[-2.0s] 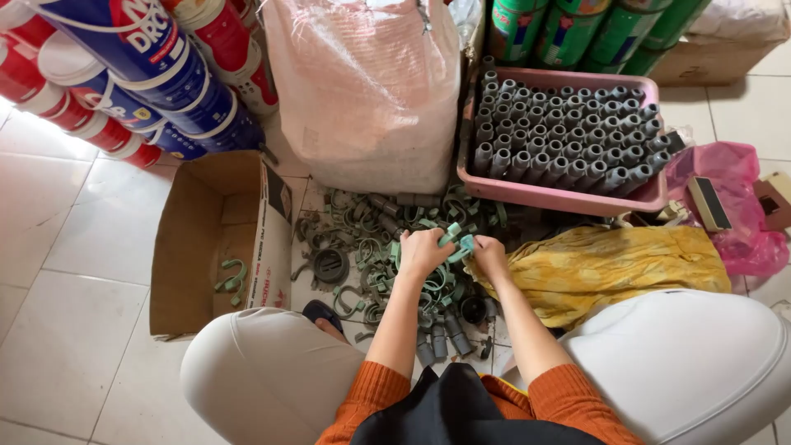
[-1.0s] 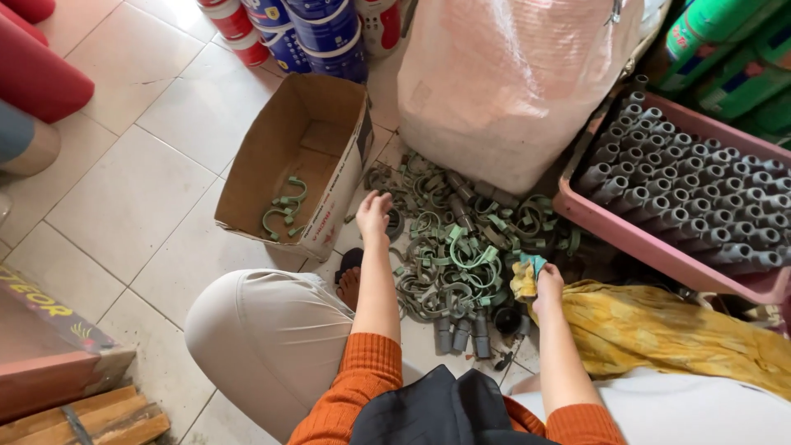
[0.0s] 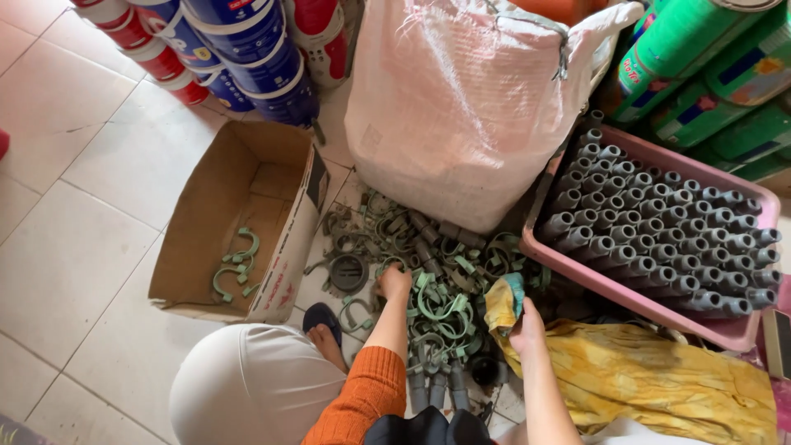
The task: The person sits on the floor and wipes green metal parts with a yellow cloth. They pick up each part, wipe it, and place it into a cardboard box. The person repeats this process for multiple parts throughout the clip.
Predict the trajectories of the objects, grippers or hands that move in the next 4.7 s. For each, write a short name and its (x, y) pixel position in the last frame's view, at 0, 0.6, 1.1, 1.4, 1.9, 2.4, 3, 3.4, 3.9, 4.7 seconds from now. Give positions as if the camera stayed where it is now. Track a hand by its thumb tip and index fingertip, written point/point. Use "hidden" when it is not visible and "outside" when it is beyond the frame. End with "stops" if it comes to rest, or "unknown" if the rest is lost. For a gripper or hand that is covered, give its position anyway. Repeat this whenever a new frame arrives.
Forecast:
yellow cloth with teal edge: (637, 377) (635, 379) (642, 391) (630, 383) (642, 400) (638, 395) (634, 386) (640, 392) stops
green pipe clamp: (392, 266) (428, 243) (480, 287) (496, 312) (500, 301) (494, 289) (490, 316) (500, 312) (495, 316) (496, 319)
left hand: (408, 270)/(400, 268) (428, 244)/(424, 239) (483, 292)/(483, 282) (499, 317)/(497, 309) (500, 314)/(500, 305) (489, 309)/(490, 300) (498, 325)/(498, 316) (506, 330)/(497, 324) (498, 333)/(491, 329) (494, 333)/(489, 327)
right hand: (518, 292)/(511, 290) (496, 294)/(499, 280) (490, 285)/(497, 274) (505, 288)/(505, 287) (500, 295)/(506, 281) (515, 311)/(524, 287) (510, 300)/(513, 292) (509, 301)/(511, 286) (507, 307)/(503, 294) (504, 301)/(502, 295)

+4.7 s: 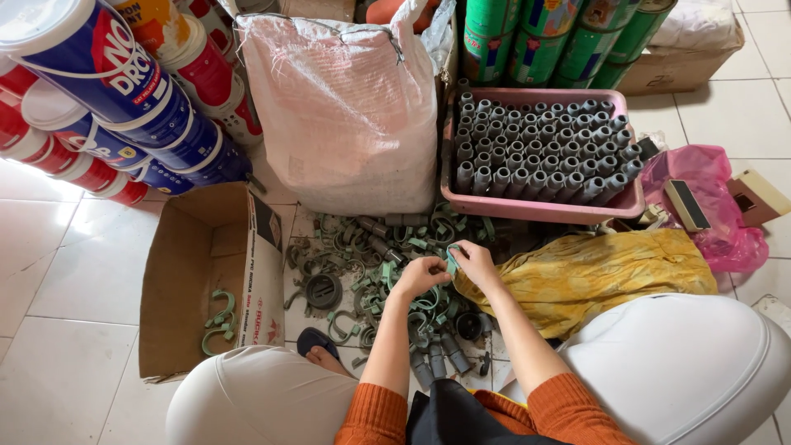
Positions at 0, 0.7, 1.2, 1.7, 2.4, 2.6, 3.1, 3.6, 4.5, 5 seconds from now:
left hand: (451, 277)/(446, 275) (446, 273)/(444, 271) (451, 271)/(449, 272) (450, 271)/(450, 269) (449, 263)/(447, 265) (450, 266)/(447, 267) (447, 268)/(444, 269) (444, 265)/(446, 266) (442, 266)/(438, 255) (435, 258)/(431, 251)
right hand: (451, 250)/(449, 246) (451, 258)/(448, 248) (474, 242)/(469, 242) (458, 238)/(452, 243) (453, 259)/(450, 246) (452, 259)/(447, 246) (458, 260)/(450, 250) (454, 251)/(450, 244) (443, 256)/(441, 248) (482, 239)/(480, 234)

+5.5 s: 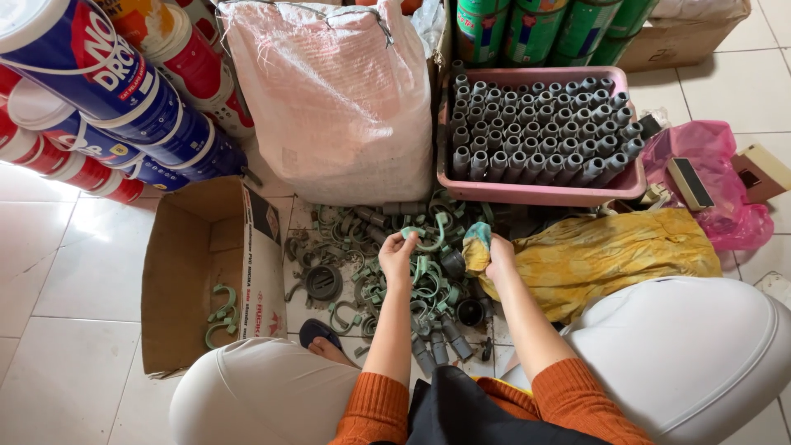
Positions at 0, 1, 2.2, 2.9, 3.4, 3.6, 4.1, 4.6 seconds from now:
green pipe clamp: (429, 237) (457, 240) (469, 238) (462, 239) (422, 216) (429, 234) (434, 239) (435, 239)
left hand: (416, 234)/(410, 231) (447, 253)/(441, 239) (459, 258)/(453, 248) (459, 252)/(454, 238) (427, 223)/(426, 220) (418, 230)/(424, 235) (415, 240)/(409, 247) (440, 242)/(420, 245)
right hand: (480, 232)/(477, 235) (445, 243)/(452, 245) (461, 242)/(468, 245) (457, 247)/(460, 250) (480, 221)/(472, 238) (479, 216)/(468, 220) (461, 233)/(462, 218) (451, 240)/(454, 239)

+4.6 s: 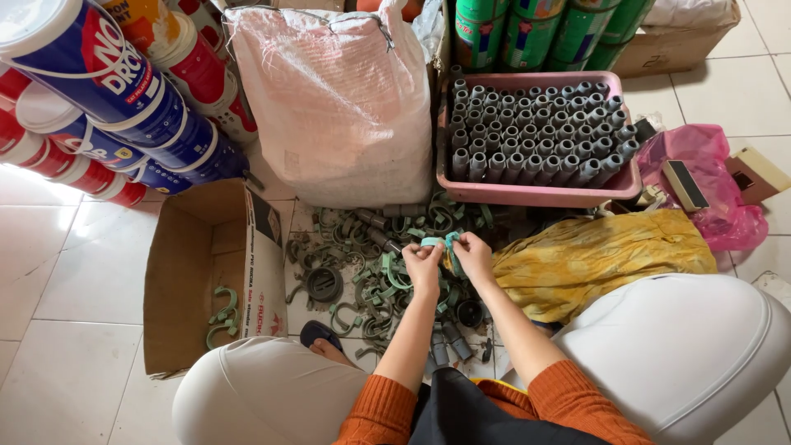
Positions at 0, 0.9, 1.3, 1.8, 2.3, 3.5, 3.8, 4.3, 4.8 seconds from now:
yellow cloth with teal edge: (590, 256) (589, 257) (589, 257) (589, 256) (586, 256) (581, 271) stops
green pipe clamp: (435, 242) (443, 239) (440, 253) (447, 250) (452, 255) (212, 287) (208, 322) stops
left hand: (439, 245)/(420, 248) (451, 249)/(436, 243) (451, 263)/(441, 246) (455, 263)/(444, 247) (459, 277)/(451, 248) (236, 293)/(231, 292) (253, 292)/(246, 292) (404, 248)/(401, 236) (416, 251)/(414, 244)
right hand: (451, 243)/(454, 242) (453, 241)/(454, 238) (445, 247)/(440, 240) (451, 244)/(450, 237) (461, 238)/(463, 233) (465, 255)/(465, 253) (452, 255)/(456, 255) (431, 282)/(446, 262) (444, 246)/(443, 250)

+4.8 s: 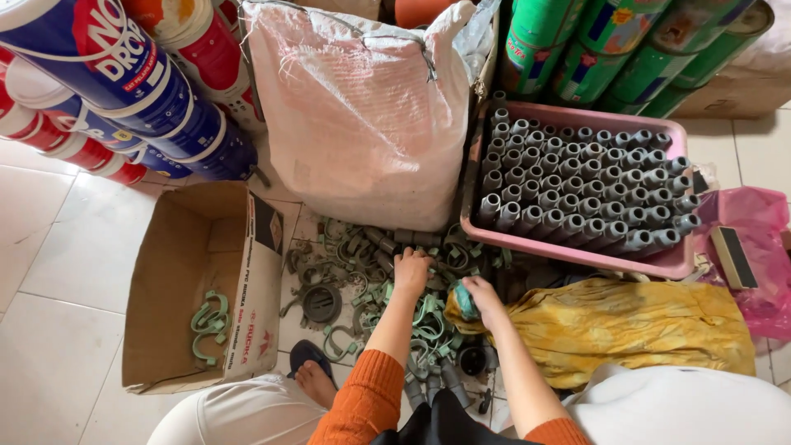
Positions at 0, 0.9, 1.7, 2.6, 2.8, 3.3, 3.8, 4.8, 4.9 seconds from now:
green pipe clamp: hidden hidden (406, 268) (437, 290) (436, 291) (438, 291) (438, 290) (449, 297) (450, 303)
left hand: (432, 276)/(431, 268) (420, 269)/(422, 262) (391, 261)/(388, 266) (429, 285)/(422, 296) (421, 284)/(418, 289) (425, 283)/(422, 285) (423, 281)/(424, 283) (451, 306)/(443, 279) (448, 305)/(441, 278)
right hand: (463, 276)/(460, 279) (469, 275)/(471, 279) (457, 263)/(460, 259) (458, 281)/(457, 280) (487, 275)/(481, 275) (456, 277)/(456, 275) (467, 273)/(468, 269) (471, 270)/(472, 267) (489, 268)/(490, 267)

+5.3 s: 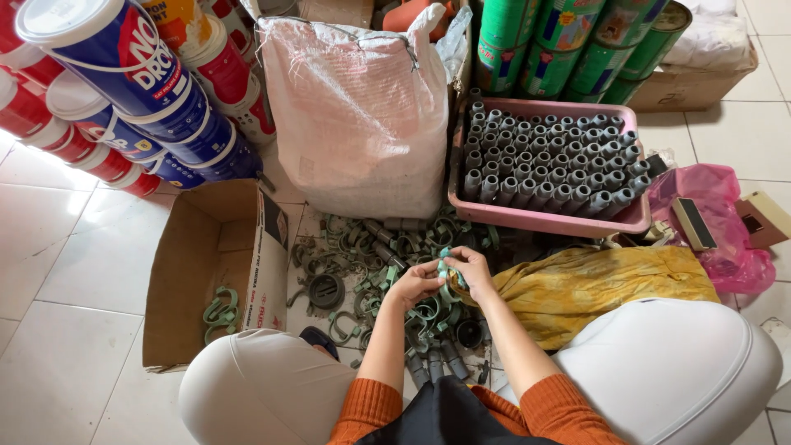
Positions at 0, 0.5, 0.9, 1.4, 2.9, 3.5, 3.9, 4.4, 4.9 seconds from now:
green pipe clamp: (445, 268) (418, 266) (441, 258) (447, 259) (460, 261) (455, 263) (451, 257) (450, 254) (460, 268)
left hand: (448, 280)/(446, 258) (408, 252)/(404, 255) (436, 255)/(431, 255) (451, 263)/(442, 254) (462, 275)/(456, 261) (463, 279)/(454, 267) (458, 277)/(455, 264) (454, 269)/(451, 267) (463, 283)/(456, 278)
right hand: (442, 258)/(448, 251) (489, 246)/(492, 245) (453, 259)/(458, 239) (448, 261)/(447, 254) (473, 243)/(465, 254) (456, 250)/(459, 257) (458, 246)/(461, 250) (458, 264)/(464, 242) (471, 259)/(470, 245)

